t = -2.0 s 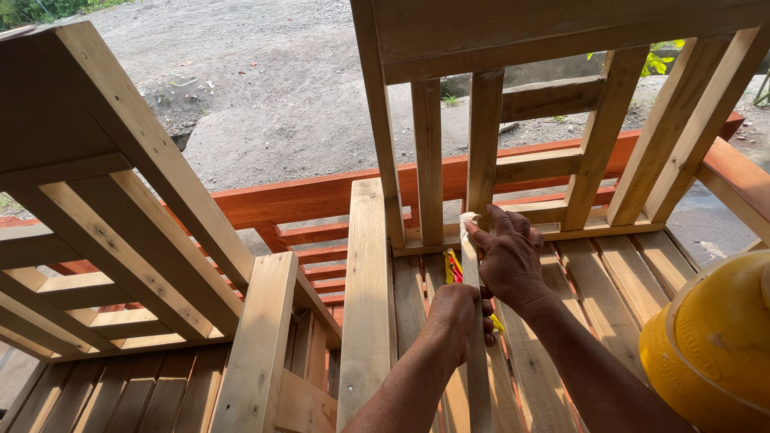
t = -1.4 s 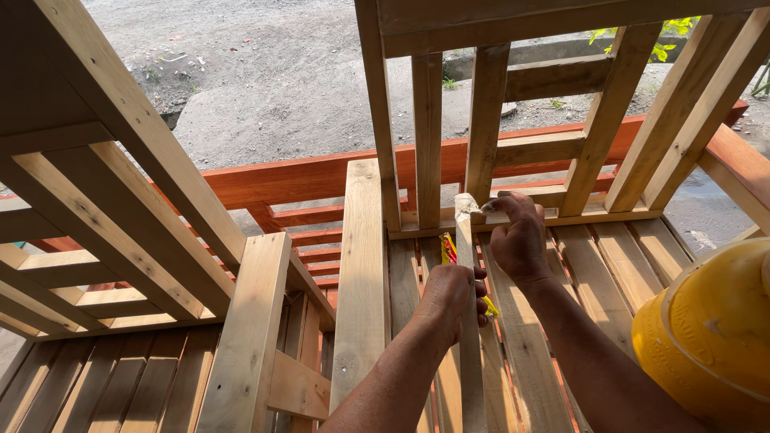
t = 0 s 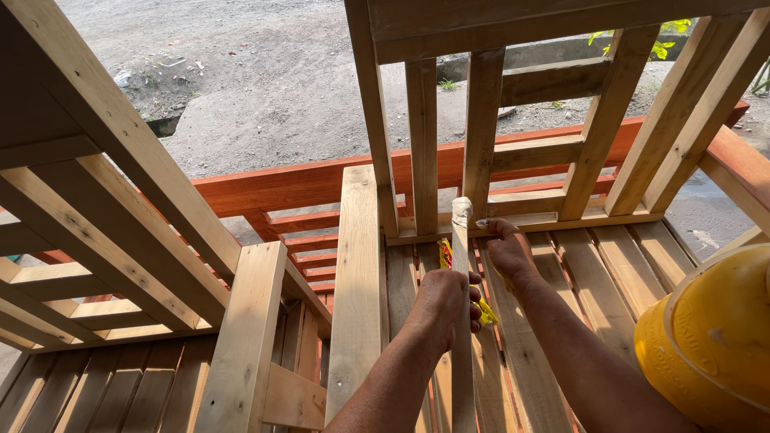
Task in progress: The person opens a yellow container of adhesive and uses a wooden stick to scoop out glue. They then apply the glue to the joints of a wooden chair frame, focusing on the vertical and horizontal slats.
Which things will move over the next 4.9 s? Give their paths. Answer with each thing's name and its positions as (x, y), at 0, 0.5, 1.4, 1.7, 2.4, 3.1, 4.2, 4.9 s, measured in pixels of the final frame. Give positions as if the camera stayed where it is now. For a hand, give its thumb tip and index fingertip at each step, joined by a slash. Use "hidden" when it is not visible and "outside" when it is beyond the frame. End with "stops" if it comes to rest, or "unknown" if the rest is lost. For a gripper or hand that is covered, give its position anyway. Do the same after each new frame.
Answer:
right hand: (492, 242)/(481, 227) (482, 257)/(469, 241) (480, 262)/(480, 239) (475, 267)/(475, 244) (474, 266)/(473, 234) (472, 257)/(483, 227) (485, 248)/(492, 233) (462, 258)/(463, 239)

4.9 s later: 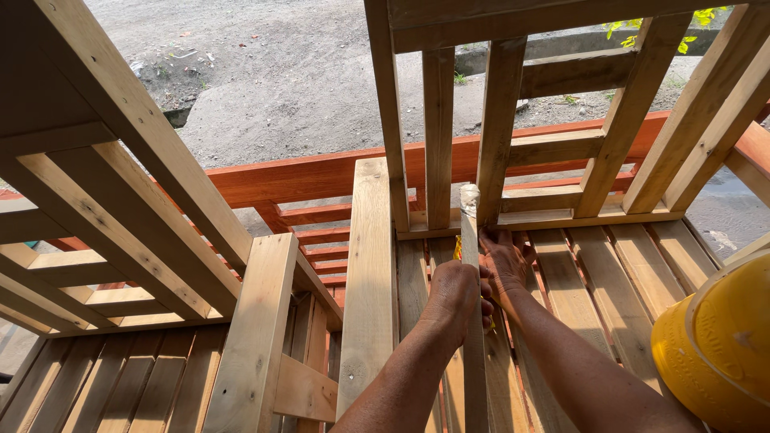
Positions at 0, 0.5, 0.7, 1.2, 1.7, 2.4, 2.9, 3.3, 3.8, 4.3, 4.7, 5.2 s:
right hand: (473, 254)/(474, 235) (464, 257)/(471, 235) (484, 257)/(474, 236) (474, 260)/(476, 233) (472, 260)/(471, 241) (483, 259)/(481, 222) (481, 261)/(478, 224) (483, 259)/(472, 226) (474, 252)/(468, 216) (474, 270)/(474, 247) (458, 257)/(467, 246) (453, 261)/(458, 242)

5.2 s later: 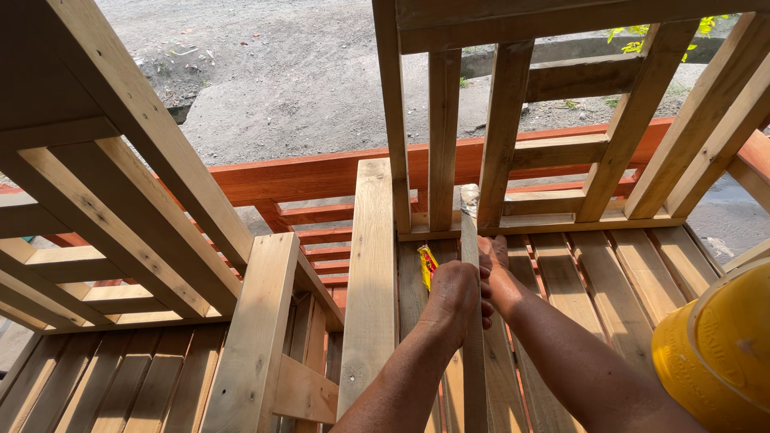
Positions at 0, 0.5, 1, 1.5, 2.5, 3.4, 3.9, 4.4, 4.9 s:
wooden glue stick: (472, 308) (472, 303) (472, 309) (470, 313) (463, 314) (449, 317) stops
left hand: (468, 277)/(486, 276) (470, 275)/(484, 275) (469, 277)/(485, 278) (468, 279)/(483, 277) (461, 271)/(474, 269) (447, 268)/(461, 270) (447, 276)/(459, 274) (448, 274)/(461, 275) (448, 274)/(462, 281)
right hand: (454, 264)/(460, 244) (450, 256)/(453, 231) (463, 270)/(462, 236) (479, 271)/(481, 229) (489, 241)/(475, 232) (489, 258)/(475, 245) (463, 245)/(456, 225) (446, 239)/(449, 224) (468, 234)/(456, 216)

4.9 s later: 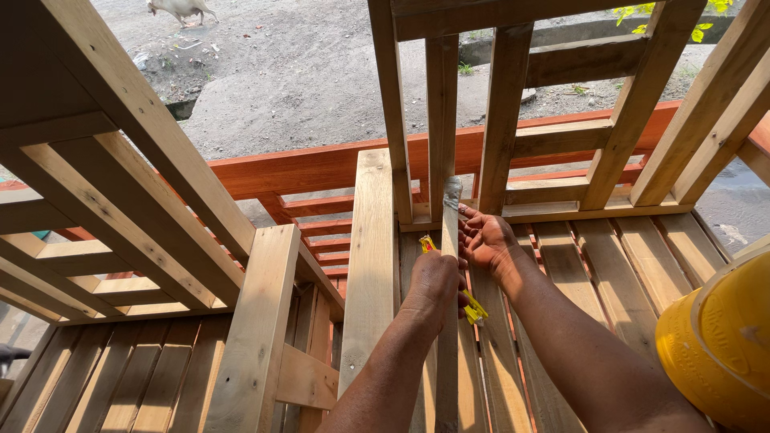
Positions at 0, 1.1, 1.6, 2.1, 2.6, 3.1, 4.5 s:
left hand: (448, 264)/(462, 271) (455, 269)/(463, 279) (472, 279)/(474, 286) (473, 291)/(468, 293) (471, 282)/(472, 290) (448, 267)/(458, 269) (447, 261)/(459, 263)
right hand: (469, 224)/(458, 207) (487, 215)/(476, 200) (501, 233)/(494, 211) (495, 248)/(482, 234) (502, 262)/(482, 253) (467, 241)/(459, 219) (452, 240)/(449, 224)

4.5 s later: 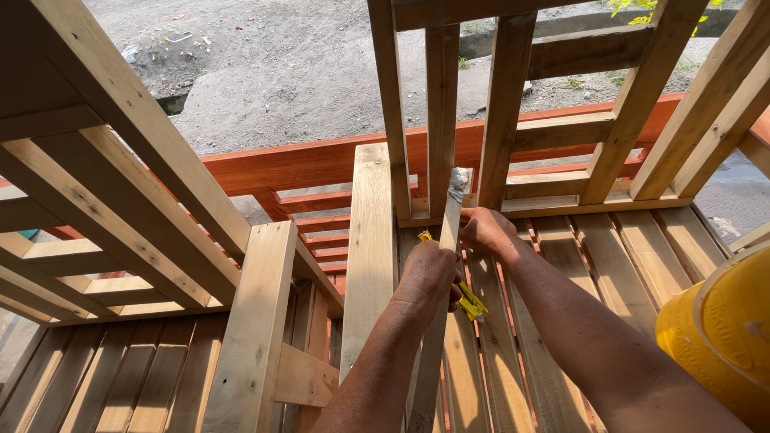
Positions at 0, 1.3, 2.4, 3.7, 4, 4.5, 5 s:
right hand: (451, 238)/(448, 221) (445, 242)/(443, 245) (447, 222)/(443, 216) (460, 229)/(445, 205) (467, 230)/(449, 210) (486, 224)/(468, 221) (494, 239)/(485, 220)

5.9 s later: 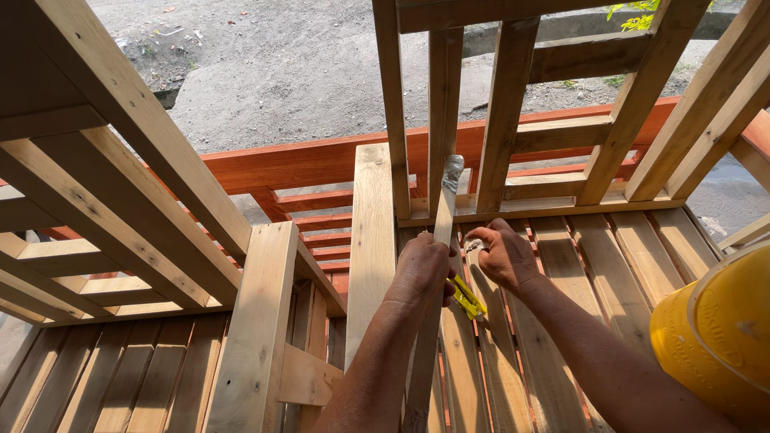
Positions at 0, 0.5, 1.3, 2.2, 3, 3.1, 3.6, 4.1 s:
left hand: (440, 250)/(450, 254) (440, 253)/(451, 255) (438, 253)/(451, 254) (433, 272)/(449, 267) stops
right hand: (485, 249)/(469, 239) (464, 244)/(451, 225) (495, 240)/(483, 233) (470, 236)/(445, 217) (465, 230)/(447, 220) (465, 234)/(461, 223) (467, 231)/(445, 218) (458, 222)/(444, 216)

